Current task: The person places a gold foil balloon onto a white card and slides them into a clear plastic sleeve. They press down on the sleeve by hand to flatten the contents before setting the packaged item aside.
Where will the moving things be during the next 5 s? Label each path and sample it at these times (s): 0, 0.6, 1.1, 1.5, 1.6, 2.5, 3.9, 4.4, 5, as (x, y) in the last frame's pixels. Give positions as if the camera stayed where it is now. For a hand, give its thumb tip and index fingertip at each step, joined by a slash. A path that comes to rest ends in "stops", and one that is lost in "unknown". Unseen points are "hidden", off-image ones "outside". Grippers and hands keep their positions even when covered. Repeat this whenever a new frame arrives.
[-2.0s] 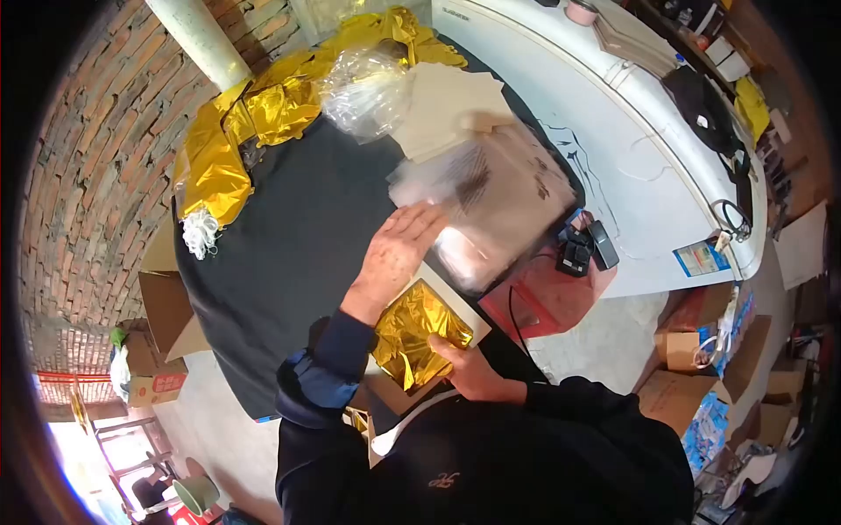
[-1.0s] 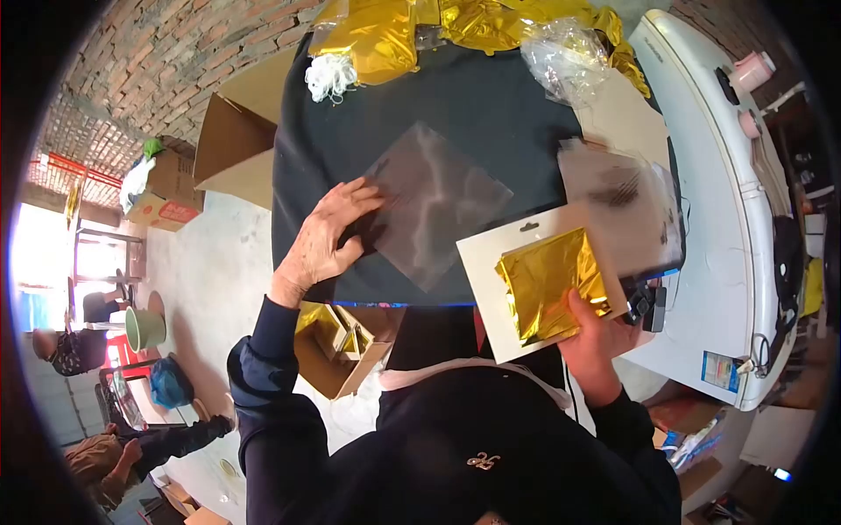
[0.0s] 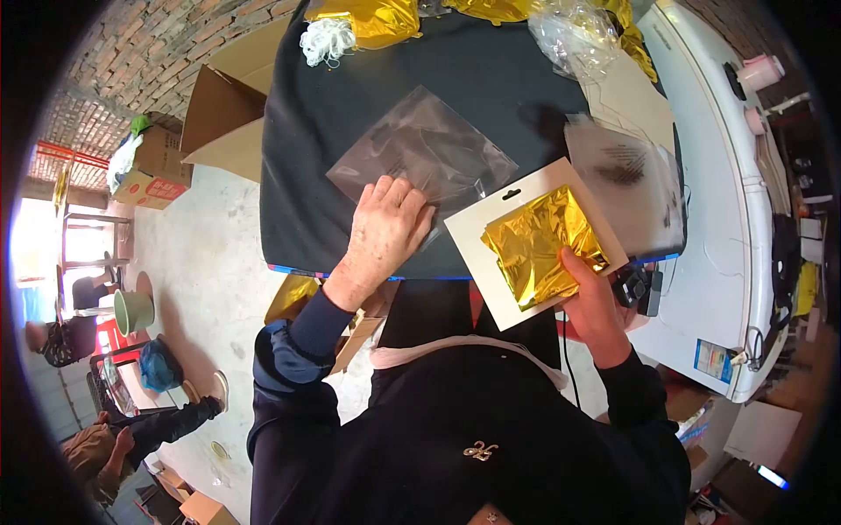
folded gold foil balloon: (543, 247) (540, 235) (473, 192) (462, 197) (462, 196) (451, 195) stops
white backing card: (535, 243) (531, 229) (462, 190) (457, 190) (457, 189) (444, 184) (448, 193) stops
left hand: (425, 210)/(419, 202) (426, 208)/(421, 200) (455, 230)/(454, 176) (460, 241)/(454, 188) (460, 240)/(455, 188) (460, 247)/(457, 206) (412, 216)/(407, 180) (419, 205)/(415, 190) (397, 204)/(401, 172)
right hand: (566, 249)/(560, 231) (566, 237)/(555, 221) (493, 192)/(479, 174) (483, 195)/(469, 184) (484, 195)/(469, 186) (442, 205)/(436, 150) (438, 206)/(437, 150) (436, 211)/(428, 161) (437, 210)/(427, 163)

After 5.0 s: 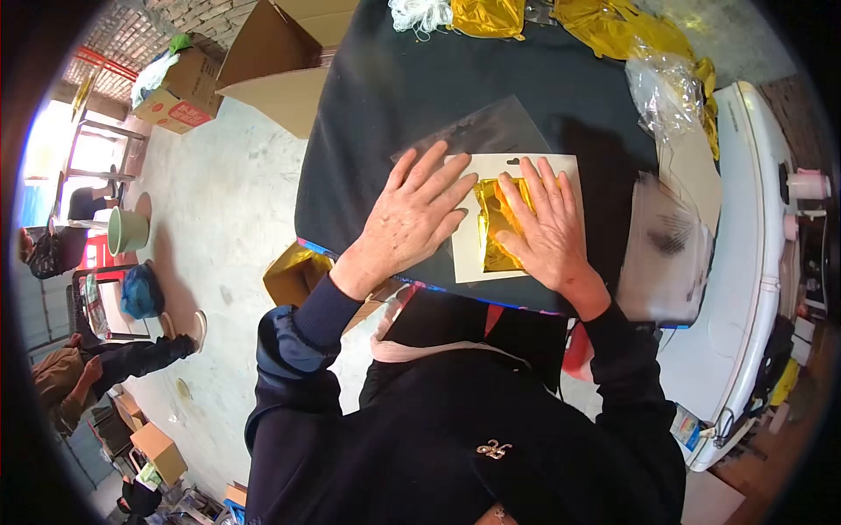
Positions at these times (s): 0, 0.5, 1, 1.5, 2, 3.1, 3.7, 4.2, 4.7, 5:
left hand: (460, 212)/(473, 179) (465, 218)/(476, 184) (466, 216)/(480, 194) (491, 232)/(487, 211) (489, 229)/(483, 213) (466, 275)/(487, 232) (476, 288)/(480, 259) (460, 281)/(473, 252) (467, 268)/(485, 224) (471, 271)/(491, 227)

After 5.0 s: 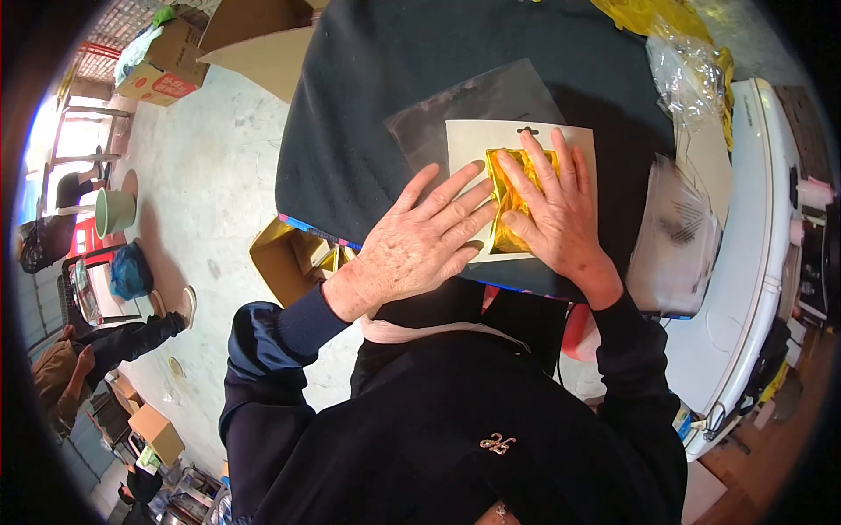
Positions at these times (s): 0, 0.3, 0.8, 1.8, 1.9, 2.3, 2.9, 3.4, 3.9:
left hand: (473, 251)/(497, 203) (478, 252)/(502, 205) (484, 252)/(496, 213) (499, 257)/(508, 191) (496, 253)/(504, 194) (506, 205)/(502, 173) (499, 225)/(508, 169) (564, 223)/(552, 141) (567, 219)/(554, 144)
right hand: (500, 210)/(502, 158) (504, 211)/(505, 156) (494, 223)/(501, 160) (491, 231)/(504, 157) (492, 232)/(506, 155) (490, 234)/(509, 150) (488, 242)/(507, 147) (489, 229)/(503, 150) (501, 217)/(518, 143)

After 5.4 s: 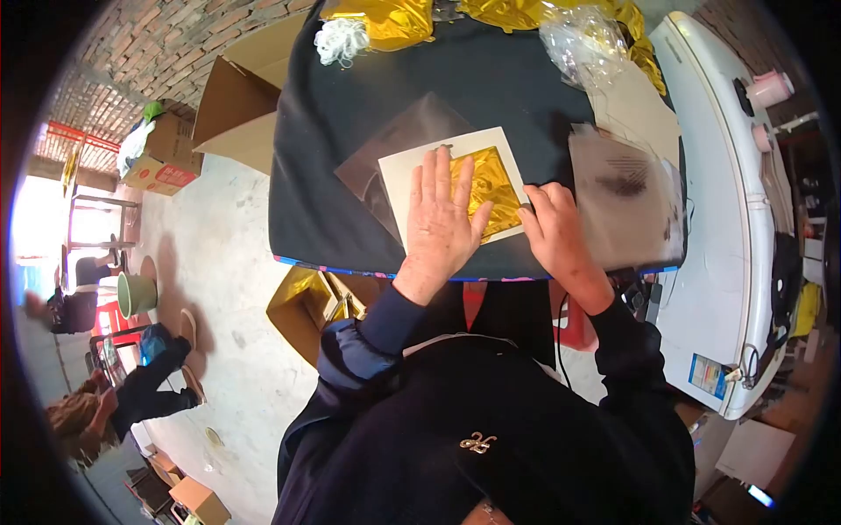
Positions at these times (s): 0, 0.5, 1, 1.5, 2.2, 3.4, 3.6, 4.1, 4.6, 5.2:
left hand: (487, 202)/(464, 159) (488, 203)/(464, 159) (467, 205)/(444, 160) (448, 228)/(421, 182) (429, 167)/(419, 170) (472, 225)/(445, 165) (472, 227)/(443, 172) (466, 225)/(444, 173) (422, 209)/(415, 160) (424, 232)/(423, 202)
right hand: (521, 213)/(526, 187) (473, 157)/(459, 147) (465, 160)/(450, 152) (449, 172)/(439, 160) (446, 172)/(438, 155) (447, 172)/(438, 153) (459, 168)/(444, 149) (495, 157)/(478, 130) (442, 226)/(448, 167) (442, 231)/(441, 171)

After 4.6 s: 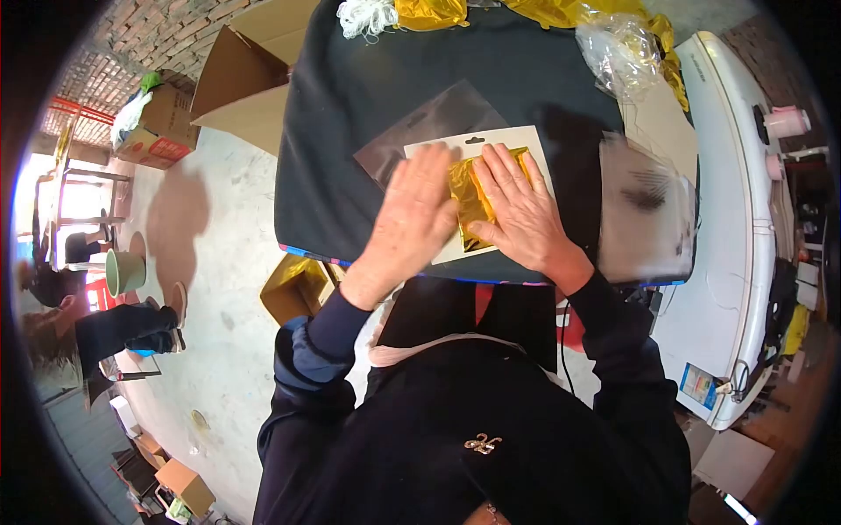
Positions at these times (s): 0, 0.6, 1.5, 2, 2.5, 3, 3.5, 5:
folded gold foil balloon: (495, 199) (493, 198) (493, 202) (492, 202) (499, 202) (504, 200) hidden (529, 260)
white backing card: (482, 193) (478, 193) (480, 195) (481, 195) (484, 194) (486, 190) (482, 189) (512, 249)
left hand: (451, 206)/(448, 152) (450, 229)/(450, 198) (465, 199)/(470, 146) (508, 185)/(496, 129) (511, 191)/(513, 156) (514, 197)/(516, 156) unknown
right hand: (467, 224)/(479, 162) (466, 229)/(472, 166) (463, 236)/(461, 182) (463, 236)/(474, 164) (480, 298)/(468, 249) (556, 243)/(568, 217) (553, 234)/(561, 225) (534, 284)/(543, 251)

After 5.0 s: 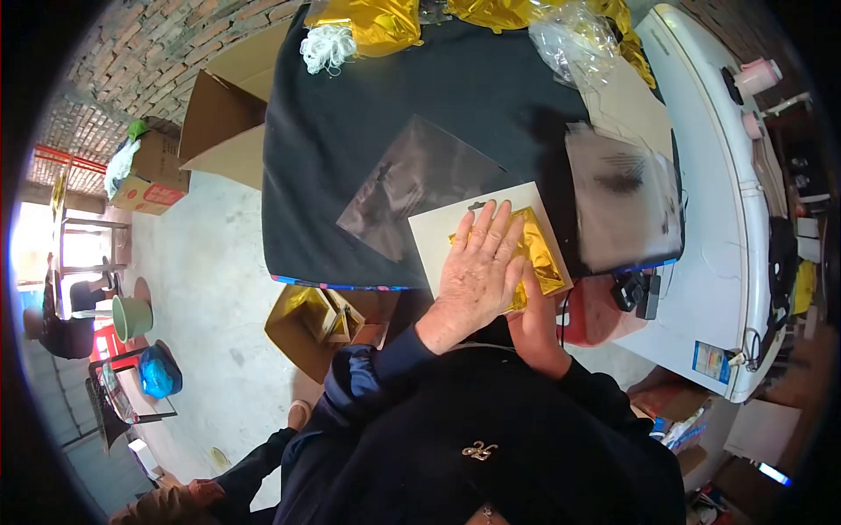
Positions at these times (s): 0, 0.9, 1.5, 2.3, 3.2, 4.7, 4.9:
folded gold foil balloon: (509, 261) (578, 261) (569, 264) (547, 277) (537, 269) (491, 242) (490, 243)
white backing card: (490, 253) (560, 255) (547, 262) (520, 284) (516, 273) (469, 239) (469, 238)
clear plastic sleeve: (423, 193) (467, 201) (429, 168) (445, 181) (435, 191) (430, 193) (427, 189)
left hand: (518, 261)/(517, 217) (460, 227)/(458, 184) (455, 203)/(454, 179) (465, 221)/(461, 200) (463, 229)/(453, 228) (462, 241)/(452, 235) (459, 244)/(450, 237)
right hand: (517, 284)/(522, 251) (604, 260)/(594, 244) (590, 265)/(578, 245) (569, 265)/(547, 262) (558, 256)/(540, 246) (504, 239)/(499, 222) (502, 243)/(501, 224)

